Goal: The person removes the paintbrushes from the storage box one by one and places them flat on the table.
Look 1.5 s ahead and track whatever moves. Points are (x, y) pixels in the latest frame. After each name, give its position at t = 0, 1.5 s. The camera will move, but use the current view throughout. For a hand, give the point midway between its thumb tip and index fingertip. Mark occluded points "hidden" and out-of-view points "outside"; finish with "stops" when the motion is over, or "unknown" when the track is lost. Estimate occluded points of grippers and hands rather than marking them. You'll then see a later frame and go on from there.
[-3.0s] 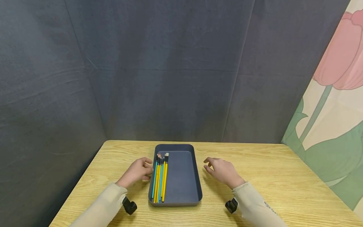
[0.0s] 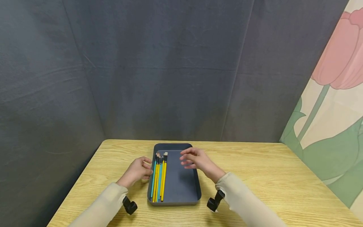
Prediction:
right hand: (186, 155) (174, 159)

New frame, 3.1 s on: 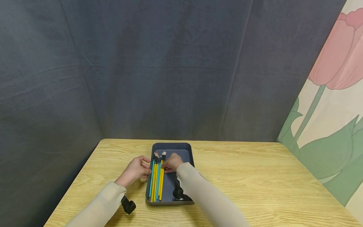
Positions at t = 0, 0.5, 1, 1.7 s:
thick yellow paintbrush: hidden (162, 177) (163, 176) (167, 168)

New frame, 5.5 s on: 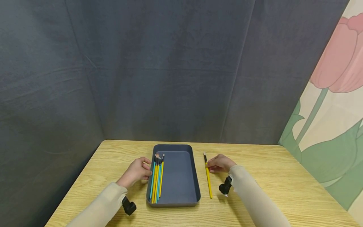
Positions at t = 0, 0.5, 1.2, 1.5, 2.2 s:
right hand: (210, 165) (207, 156) (193, 153) (185, 153) (173, 155)

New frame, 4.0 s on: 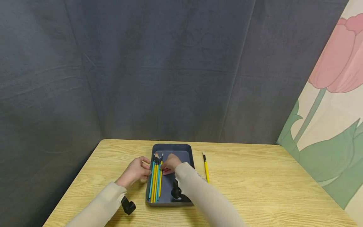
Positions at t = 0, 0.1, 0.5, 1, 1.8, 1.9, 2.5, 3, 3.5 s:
thin yellow paintbrush: (161, 176) (161, 176) (161, 176) (161, 175) (162, 176) (162, 176) (162, 176) (162, 173) (166, 166)

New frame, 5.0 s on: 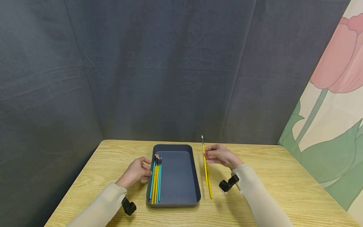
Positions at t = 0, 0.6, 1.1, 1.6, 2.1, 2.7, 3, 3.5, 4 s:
thin yellow paintbrush: (205, 161) (214, 168) (214, 173) (212, 173) (211, 174) stops
right hand: (208, 153) (217, 161) (217, 166) (216, 168) (215, 169) (215, 168) (212, 161) (198, 154) (183, 152)

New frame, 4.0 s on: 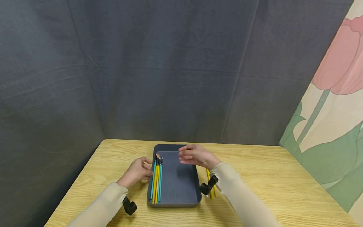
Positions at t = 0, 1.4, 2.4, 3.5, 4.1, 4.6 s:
right hand: (183, 152) (166, 161) (165, 169) (166, 170) (166, 171) (165, 167)

